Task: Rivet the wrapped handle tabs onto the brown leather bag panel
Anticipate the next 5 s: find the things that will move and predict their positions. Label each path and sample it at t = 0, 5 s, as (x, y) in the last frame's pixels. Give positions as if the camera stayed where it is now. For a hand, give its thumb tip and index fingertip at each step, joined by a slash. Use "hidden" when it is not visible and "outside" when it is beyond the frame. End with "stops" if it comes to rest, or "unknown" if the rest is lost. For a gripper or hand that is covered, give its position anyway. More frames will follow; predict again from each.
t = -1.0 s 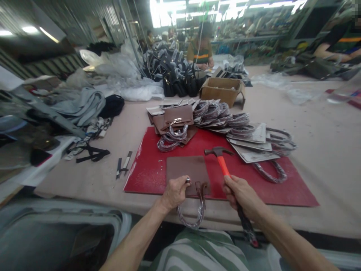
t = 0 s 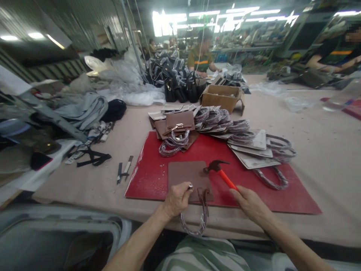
brown leather bag panel with wrapped handle: (188, 180) (172, 129)
left hand: (191, 189)/(193, 190) (164, 141)/(162, 146)
right hand: (231, 187)/(237, 198) (201, 184)/(202, 175)

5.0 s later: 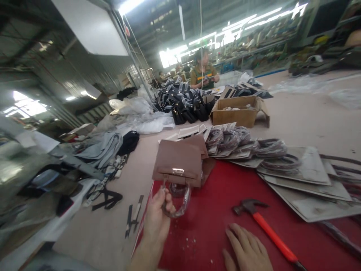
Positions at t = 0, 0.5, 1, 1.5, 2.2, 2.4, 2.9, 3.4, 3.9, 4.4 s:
brown leather bag panel with wrapped handle: (178, 165) (206, 228) (205, 229) (208, 224) stops
two-pronged flat metal punch: (138, 213) (138, 213) (138, 213) (138, 213) (135, 208) (136, 208) (139, 220) (164, 236) (169, 242) (172, 243)
left hand: (166, 188)/(166, 191) outside outside (159, 257)/(163, 264) (136, 217)/(131, 220) (136, 218)/(131, 222) (145, 225)/(147, 219) (175, 242)/(176, 237) (180, 247)/(181, 241) (183, 246)/(185, 242)
right hand: (228, 247)/(227, 230) (239, 253)/(235, 236) (209, 263)/(202, 237) (208, 259)/(200, 233) (209, 262)/(199, 234) (209, 264)/(199, 235) stops

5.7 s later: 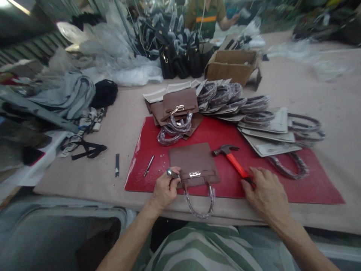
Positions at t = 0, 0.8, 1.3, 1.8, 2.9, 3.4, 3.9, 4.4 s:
claw hammer with orange and black handle: (247, 178) (255, 184) (228, 199) (246, 175) (249, 180) stops
two-pronged flat metal punch: (174, 174) (176, 170) (178, 173) (176, 172) (103, 167) (194, 163) (189, 161) (190, 162)
left hand: (176, 177)/(179, 174) (177, 177)/(181, 173) (177, 177)/(181, 173) (177, 177)/(180, 173) (117, 167)/(116, 170) (201, 170)/(204, 167) (198, 167)/(199, 164) (199, 168)/(200, 166)
right hand: (242, 177)/(246, 170) (239, 191)/(247, 201) (233, 200)/(239, 207) (245, 175)/(246, 177) (209, 178)/(211, 165) (212, 185)/(214, 176) (217, 186)/(214, 176) (213, 182)/(211, 176)

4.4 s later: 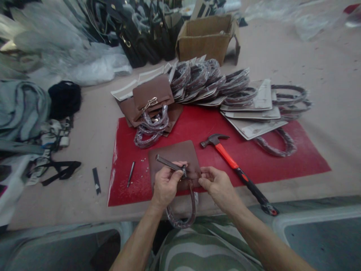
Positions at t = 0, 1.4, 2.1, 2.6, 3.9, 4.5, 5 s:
claw hammer with orange and black handle: (236, 169) (236, 169) (235, 177) (252, 204) (244, 163) stops
two-pronged flat metal punch: (171, 164) (184, 173) (189, 173) (195, 174) (118, 164) (81, 181) (80, 187)
left hand: (181, 169)/(183, 166) (190, 176)/(192, 173) (192, 178)/(196, 172) (193, 179)/(197, 177) (128, 164)/(134, 164) (83, 185)/(85, 185) (100, 179)/(96, 184)
right hand: (199, 180)/(197, 172) (234, 182)/(229, 175) (227, 174)/(225, 171) (259, 219)/(267, 230) (190, 184)/(188, 167) stops

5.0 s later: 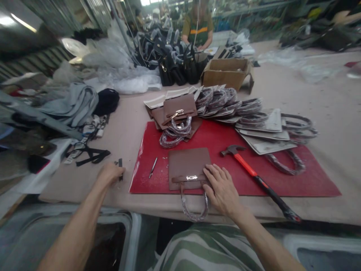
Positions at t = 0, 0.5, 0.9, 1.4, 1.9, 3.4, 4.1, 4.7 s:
brown leather bag panel with wrapped handle: (190, 169) (190, 169) (190, 169) (188, 167) (191, 167) (199, 174) stops
flat dark steel chisel: (121, 167) (128, 166) (140, 165) (164, 165) (157, 173) (157, 173) (157, 173) (158, 168)
left hand: (122, 169)/(118, 173) (131, 169)/(129, 173) (139, 172)/(137, 176) (169, 176)/(167, 175) (177, 183)/(181, 182) (177, 188)/(182, 185) (150, 166)/(149, 168) (158, 175)/(154, 178)
right hand: (205, 184)/(203, 170) (206, 183)/(202, 173) (206, 182)/(203, 173) (208, 181)/(203, 177) (207, 182)/(203, 182) (208, 195)/(210, 187) (208, 186)/(212, 183) (209, 185)/(212, 185)

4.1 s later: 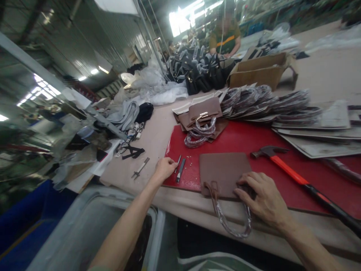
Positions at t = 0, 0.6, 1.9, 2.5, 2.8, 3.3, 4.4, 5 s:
claw hammer with orange and black handle: (305, 184) (305, 184) (305, 184) (305, 184) (305, 184) (306, 187) outside (297, 185)
flat dark steel chisel: (181, 169) (183, 167) (212, 179) (213, 182) (215, 182) (216, 181) (222, 182) (220, 182)
left hand: (176, 164)/(174, 166) (182, 173)/(178, 175) (217, 182)/(218, 178) (218, 185)/(220, 181) (220, 185)/(223, 181) (219, 184)/(223, 182) (223, 186)/(226, 184) (223, 186)/(226, 182)
right hand: (236, 189)/(240, 186) (237, 188)/(241, 188) (238, 187)/(241, 186) (238, 188)/(240, 187) (238, 188)/(241, 187) (298, 190)/(301, 184) (311, 182)/(315, 192) (294, 183)/(298, 189)

